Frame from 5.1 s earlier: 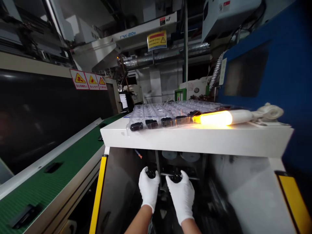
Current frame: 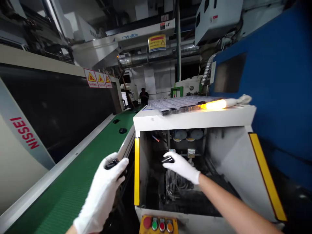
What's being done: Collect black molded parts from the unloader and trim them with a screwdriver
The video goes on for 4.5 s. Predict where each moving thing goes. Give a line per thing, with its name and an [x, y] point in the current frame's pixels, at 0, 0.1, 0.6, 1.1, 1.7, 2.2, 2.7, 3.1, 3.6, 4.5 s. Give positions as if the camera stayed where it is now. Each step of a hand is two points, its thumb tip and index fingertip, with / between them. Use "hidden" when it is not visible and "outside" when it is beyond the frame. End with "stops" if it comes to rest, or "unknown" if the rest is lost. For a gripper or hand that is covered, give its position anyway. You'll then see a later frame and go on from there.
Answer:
black molded plastic part: [112, 164] [131, 161] [164, 147] [171, 143] [174, 144] [171, 143] [171, 147] [171, 146] [172, 146] hidden
black molded plastic part: [168, 160] [185, 153] [189, 145] [186, 147] [187, 147] [187, 146] [186, 147] [186, 147] [193, 145] hidden
left hand: [127, 162]/[121, 156] [143, 157]/[136, 155] [171, 145]/[164, 145] [176, 142]/[173, 142] [179, 144]/[175, 145] [178, 144]/[173, 143] [174, 144]/[172, 145] [174, 144]/[172, 145] [176, 144]/[174, 147] [165, 175]/[164, 174]
right hand: [164, 164]/[162, 157] [183, 157]/[180, 151] [189, 150]/[186, 147] [187, 144]/[186, 148] [186, 145]/[187, 148] [185, 144]/[187, 148] [186, 144]/[184, 147] [186, 145]/[183, 145] [188, 143]/[189, 142] [175, 147]/[177, 142]

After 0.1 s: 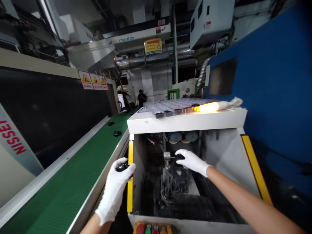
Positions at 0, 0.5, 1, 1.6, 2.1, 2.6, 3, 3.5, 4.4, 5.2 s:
black molded plastic part: [122, 167] [158, 151] [166, 147] [169, 148] [167, 147] [167, 150] [167, 150] [168, 150] hidden hidden
black molded plastic part: [179, 157] [184, 149] [182, 151] [183, 150] [182, 150] [182, 151] [182, 150] [188, 148] hidden hidden
left hand: [134, 163]/[128, 160] [166, 149]/[159, 149] [171, 146]/[168, 146] [174, 148]/[171, 149] [173, 148]/[169, 146] [170, 147]/[167, 149] [170, 148]/[167, 149] [171, 148]/[170, 151] [160, 181]/[159, 179] outside
right hand: [178, 161]/[174, 156] [185, 153]/[182, 151] [182, 148]/[181, 151] [181, 148]/[182, 151] [181, 148]/[182, 151] [181, 148]/[180, 150] [181, 148]/[179, 149] [184, 147]/[184, 146] [170, 150]/[173, 145] [174, 150]/[181, 143]

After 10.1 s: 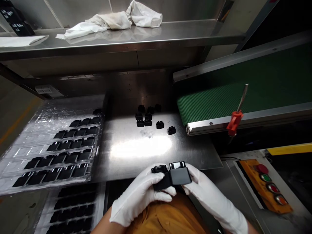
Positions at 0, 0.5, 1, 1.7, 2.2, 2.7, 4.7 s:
black molded plastic part: [161, 177] [162, 177] [162, 170] [160, 167] [158, 163] [155, 167] [152, 162]
black molded plastic part: [180, 174] [184, 172] [183, 175] [172, 165] [175, 168] stops
left hand: [163, 174]/[169, 170] [173, 202]/[173, 167] [169, 171]/[171, 164] [167, 165]/[164, 160] [158, 168]/[154, 161] [154, 170]/[149, 163] [154, 169]/[155, 171]
right hand: [177, 178]/[176, 178] [180, 174]/[176, 169] [181, 174]/[181, 168] [174, 169]/[178, 162] [178, 174]/[183, 168] [178, 175]/[183, 169] [173, 174]/[178, 186]

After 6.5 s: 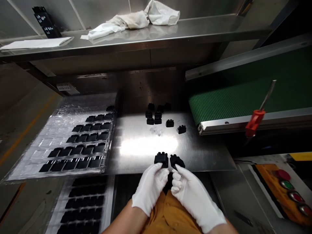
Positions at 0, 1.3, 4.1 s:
black molded plastic part: [161, 160] [168, 170] [167, 189]
black molded plastic part: [177, 162] [184, 183] hidden
left hand: [163, 164]/[160, 165] [170, 180]/[175, 182] [161, 193]/[164, 192]
right hand: [176, 165]/[175, 171] [178, 183]/[177, 186] unknown

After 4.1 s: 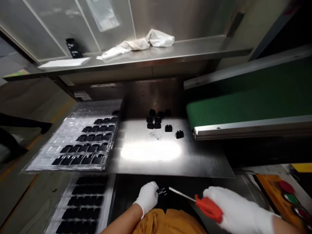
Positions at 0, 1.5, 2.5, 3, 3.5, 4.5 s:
black molded plastic part: [162, 192] [168, 203] [168, 205] [168, 206] [169, 200] hidden
red-handled screwdriver: hidden [197, 207] [198, 189] [192, 189] [193, 186] [194, 194]
left hand: [156, 195]/[158, 194] [162, 203]/[163, 201] unknown

